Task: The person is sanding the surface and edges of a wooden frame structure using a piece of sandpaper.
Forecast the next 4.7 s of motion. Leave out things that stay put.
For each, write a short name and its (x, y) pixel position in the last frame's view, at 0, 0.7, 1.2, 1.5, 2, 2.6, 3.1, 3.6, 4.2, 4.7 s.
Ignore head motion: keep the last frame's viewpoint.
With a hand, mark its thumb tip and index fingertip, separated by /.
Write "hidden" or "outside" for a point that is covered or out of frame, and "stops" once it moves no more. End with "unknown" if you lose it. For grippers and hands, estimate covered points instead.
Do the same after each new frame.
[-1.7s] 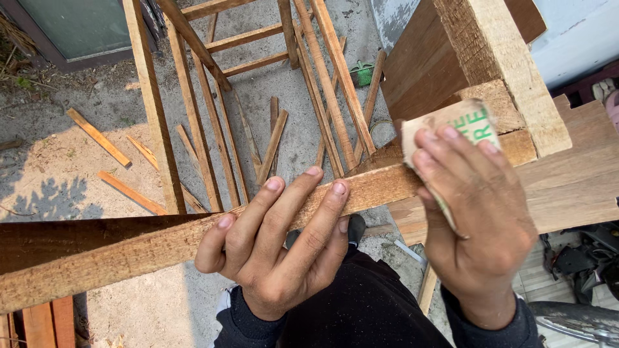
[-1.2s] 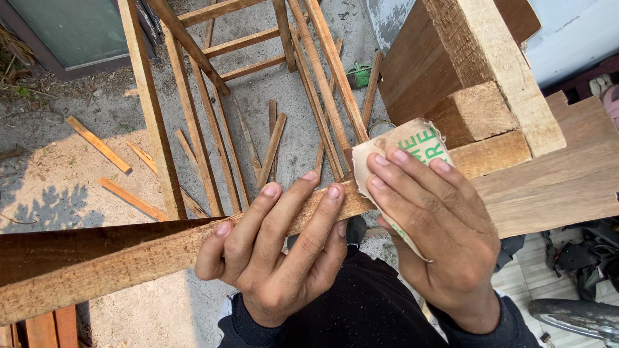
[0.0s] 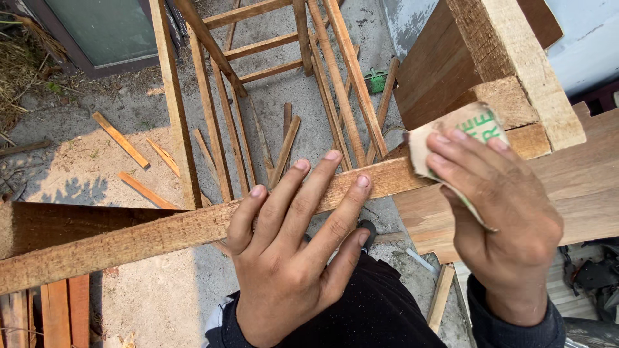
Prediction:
piece of sandpaper with green lettering: (457, 147) (444, 137) (469, 139) (459, 162) (407, 178) (457, 174) (449, 184) (470, 203) (449, 215) (466, 177)
left hand: (368, 230)/(365, 184) (372, 249)/(343, 171) (368, 258)/(342, 189) (365, 251)/(337, 181) (360, 243)/(338, 182) (361, 248)/(340, 189) (366, 251)/(346, 190) (367, 251)/(349, 193) (335, 241)/(359, 196) (341, 232)/(356, 195)
right hand: (438, 170)/(434, 149) (433, 174)/(419, 146) (427, 185)/(414, 149) (431, 206)/(416, 170) (384, 222)/(375, 189) (429, 215)/(426, 185) (418, 190)/(416, 166) (436, 224)/(437, 200) (435, 223)/(437, 190) (439, 218)/(449, 188)

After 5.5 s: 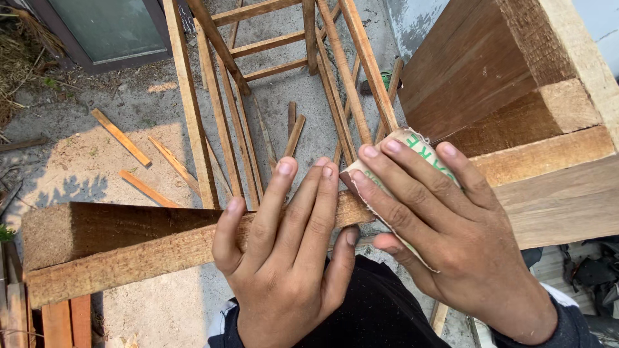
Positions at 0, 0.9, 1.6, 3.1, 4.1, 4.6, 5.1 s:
piece of sandpaper with green lettering: (401, 172) (453, 162) (449, 175) (459, 162) (421, 161) (399, 164) (403, 165)
left hand: (352, 222)/(328, 171) (337, 233)/(346, 182) (361, 218)/(355, 184) (364, 221)/(349, 182) (358, 218)/(341, 181) (367, 218)/(341, 179) (360, 215)/(337, 176)
right hand: (372, 243)/(359, 182) (422, 206)/(411, 158) (437, 239)/(408, 186) (442, 207)/(430, 154) (402, 223)/(387, 174) (368, 226)/(360, 171) (374, 232)/(367, 169)

